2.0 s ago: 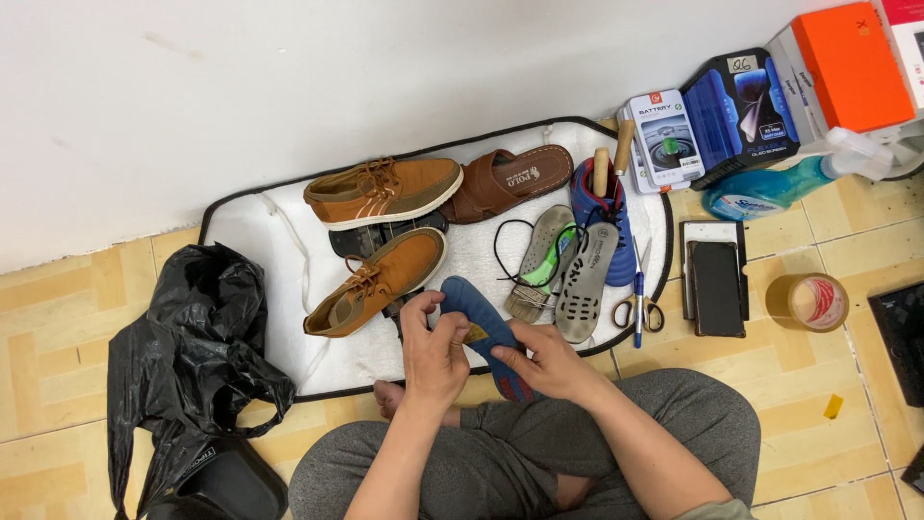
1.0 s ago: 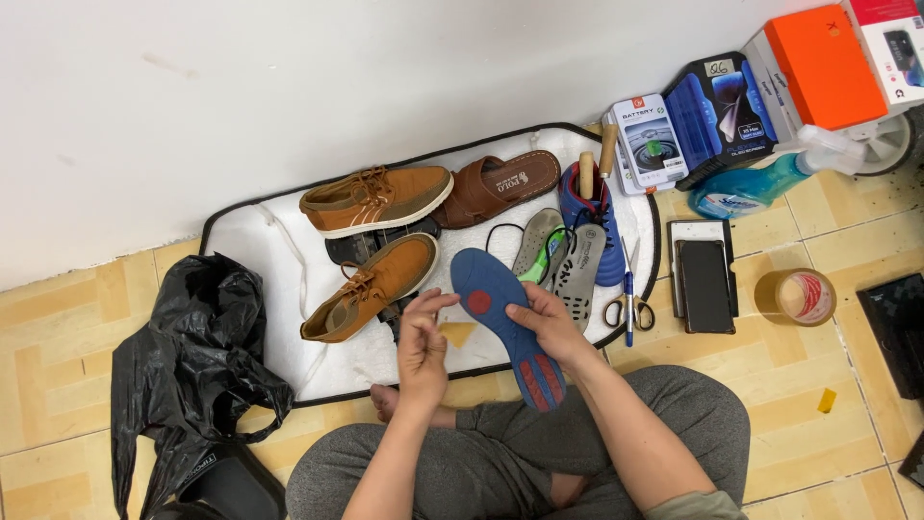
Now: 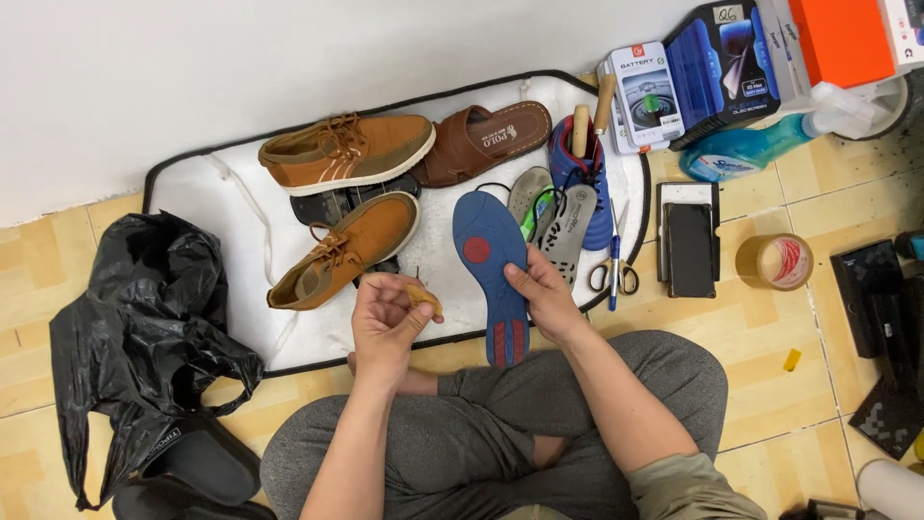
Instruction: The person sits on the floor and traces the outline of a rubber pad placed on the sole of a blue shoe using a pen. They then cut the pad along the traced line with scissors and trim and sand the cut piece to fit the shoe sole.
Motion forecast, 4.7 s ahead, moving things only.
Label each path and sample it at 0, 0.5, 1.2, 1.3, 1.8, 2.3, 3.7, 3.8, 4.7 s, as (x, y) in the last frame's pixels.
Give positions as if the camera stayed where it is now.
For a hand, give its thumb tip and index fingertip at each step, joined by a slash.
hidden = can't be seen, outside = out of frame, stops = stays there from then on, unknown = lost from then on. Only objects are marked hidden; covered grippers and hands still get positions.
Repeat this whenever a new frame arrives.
blue insole with red pads: (497, 277) (482, 282) (470, 300) (470, 300) (467, 299) stops
yellow-brown tape patch: (424, 299) (451, 315) (409, 297) (409, 297) (423, 302) (413, 296) (446, 309) (448, 309) (445, 301)
left hand: (428, 303)/(397, 289) (461, 313)/(440, 268) (414, 293)/(380, 265) (413, 294)/(380, 266) (410, 293)/(392, 266) (416, 296)/(383, 262) (440, 301)/(425, 269) (441, 298)/(428, 267) (452, 297)/(415, 262)
right hand: (510, 265)/(496, 251) (499, 283)/(484, 265) (488, 304)/(469, 284) (488, 304)/(469, 284) (485, 306)/(469, 288) (480, 312)/(465, 304) (478, 310)/(464, 306) (476, 311)/(462, 307) (478, 319)/(461, 298)

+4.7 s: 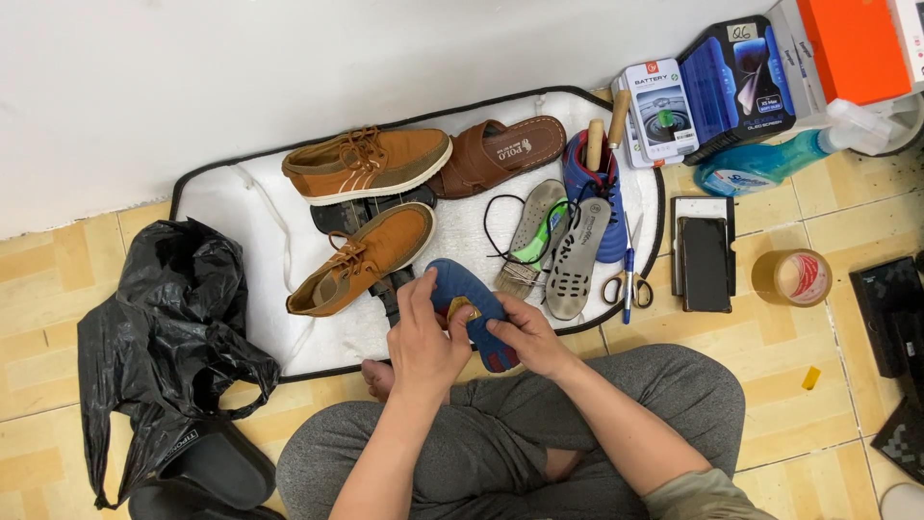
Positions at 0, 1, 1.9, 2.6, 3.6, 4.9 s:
blue insole with red pads: (478, 311) (491, 327) (500, 318) (492, 315) stops
yellow-brown tape patch: (462, 309) (482, 312) (495, 302) (485, 303) (484, 306) (497, 306)
left hand: (468, 305)/(433, 270) (452, 302)/(450, 276) (487, 322)/(461, 255) (465, 296)/(469, 300) (460, 300)/(465, 302) (458, 306)/(445, 286)
right hand: (493, 327)/(476, 306) (474, 318)/(486, 301) (538, 270)/(507, 283) (520, 296)/(496, 295) (501, 293)/(493, 305) (503, 302)/(493, 312)

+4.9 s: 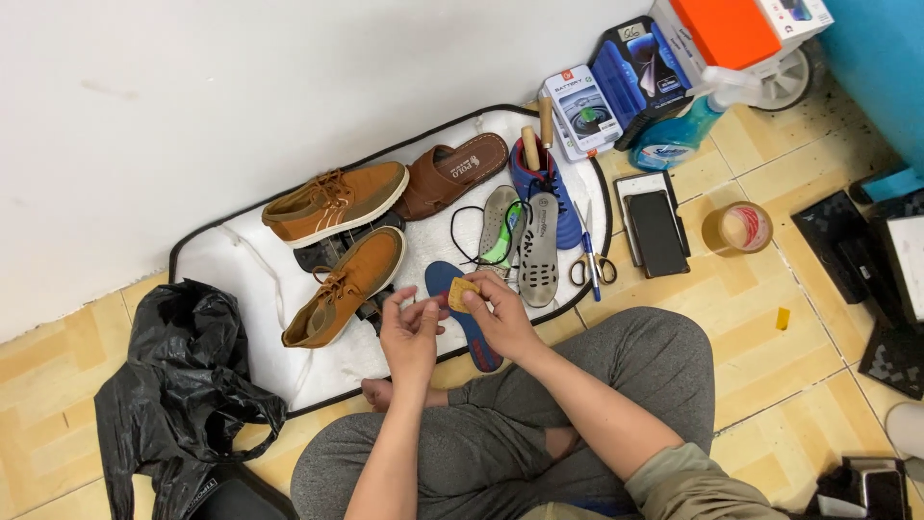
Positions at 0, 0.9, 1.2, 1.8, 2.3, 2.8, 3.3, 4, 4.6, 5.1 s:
yellow-brown tape patch: (462, 295) (393, 308) (402, 304) (415, 307) (419, 306) (435, 304) (409, 316) (395, 281) stops
blue and white pen: (592, 267) (592, 267) (591, 265) (600, 219) (550, 134) hidden hidden hidden hidden hidden
scissors: (591, 257) (591, 257) (591, 257) (591, 257) (591, 257) (587, 253) (593, 263) (455, 300) (448, 298) (447, 302)
left hand: (430, 304)/(417, 290) (391, 315)/(381, 304) (404, 316)/(386, 300) (414, 318)/(407, 299) (418, 309)/(408, 302) (422, 303)/(422, 299) (415, 313)/(404, 307) (402, 281)/(390, 275) (406, 287)/(388, 272) (407, 292)/(386, 277)
right hand: (465, 288)/(460, 301) (553, 280)/(553, 268) (593, 272)/(607, 268) (595, 234)/(604, 236) (553, 157)/(558, 155) (585, 270)/(599, 266) (592, 281)/(600, 288) (450, 348)/(464, 293) (453, 341)/(468, 313) (452, 336)/(467, 322)

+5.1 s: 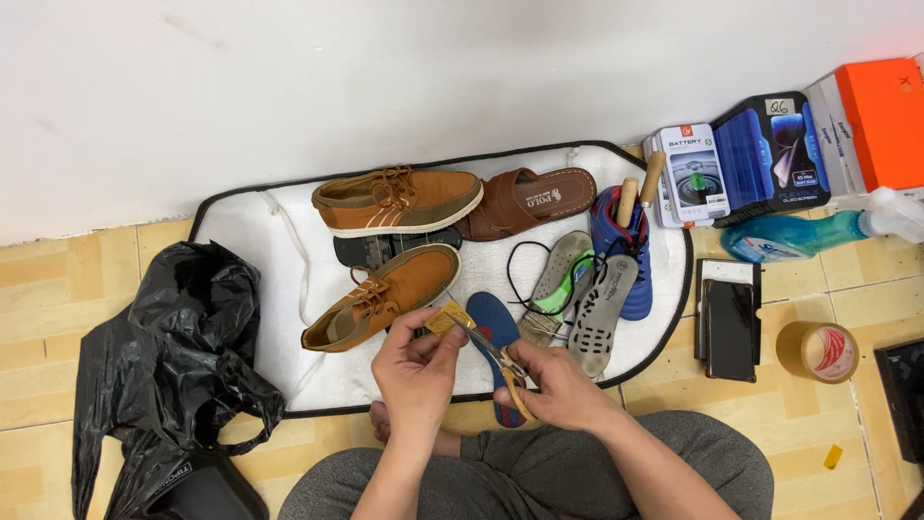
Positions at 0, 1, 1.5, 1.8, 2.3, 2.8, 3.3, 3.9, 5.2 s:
right hand: (494, 397)/(512, 381) (499, 405)/(511, 386) (506, 401)/(509, 391) (501, 397)/(508, 391) (499, 396)/(514, 394) (497, 394)/(515, 394) (496, 391)/(516, 396) (497, 389)/(518, 393) (498, 377)/(513, 380)

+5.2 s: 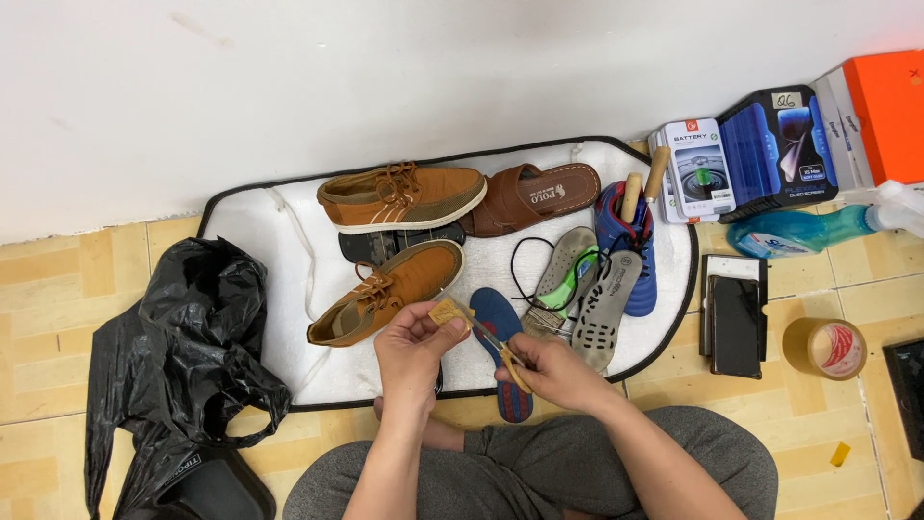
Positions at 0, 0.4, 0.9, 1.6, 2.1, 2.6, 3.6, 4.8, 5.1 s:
blue insole with red pads: (502, 347) (502, 347) (502, 347) (502, 347) (502, 347) (502, 347) (502, 347) (497, 330) (498, 325)
yellow-brown tape patch: (449, 312) (381, 278) (384, 245) (396, 243) (403, 242) (400, 263) (421, 299) (361, 284) (362, 283)
narrow yellow-brown tape strip: hidden (475, 285) (457, 307) (456, 312) (459, 318) (454, 311) (468, 362) hidden hidden
scissors: (500, 348) (508, 317) (500, 329) (501, 331) (500, 330) (680, 283) (664, 335) stops
left hand: (460, 321)/(444, 305) (437, 316)/(381, 282) (438, 320)/(380, 253) (435, 316)/(395, 248) (432, 314)/(401, 245) (440, 321)/(381, 257) (448, 327)/(415, 294) (413, 316)/(349, 281) (411, 312)/(350, 281)
right hand: (500, 369)/(515, 372) (524, 335)/(539, 325) (518, 340)/(535, 321) (514, 338)/(531, 321) (514, 338)/(530, 321) (654, 297)/(676, 309) (500, 374)/(499, 348) (499, 347)/(529, 316) (492, 354)/(524, 324)

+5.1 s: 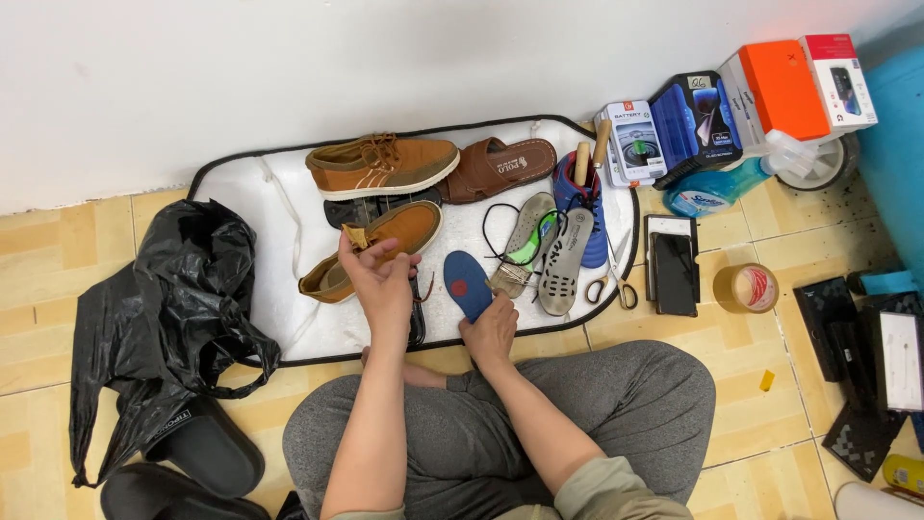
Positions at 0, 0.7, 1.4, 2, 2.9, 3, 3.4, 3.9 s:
blue insole with red pads: (471, 296) (470, 287) (490, 282) (513, 273) stops
yellow-brown tape patch: (355, 235) (373, 227) (447, 203) (467, 220) (466, 218) (467, 219) (472, 222) (474, 225)
narrow yellow-brown tape strip: hidden hidden (539, 264) (520, 259) stops
left hand: (401, 259)/(343, 235) (449, 279)/(368, 234) (489, 279)/(439, 208) (501, 272)/(459, 221) (507, 270)/(457, 224) (508, 274)/(459, 224) (507, 272)/(465, 224) (507, 271)/(466, 226)
right hand: (467, 321)/(495, 291) (463, 329)/(516, 301) (559, 266)/(555, 270) (541, 258)/(537, 264) (540, 260)/(538, 263) stops

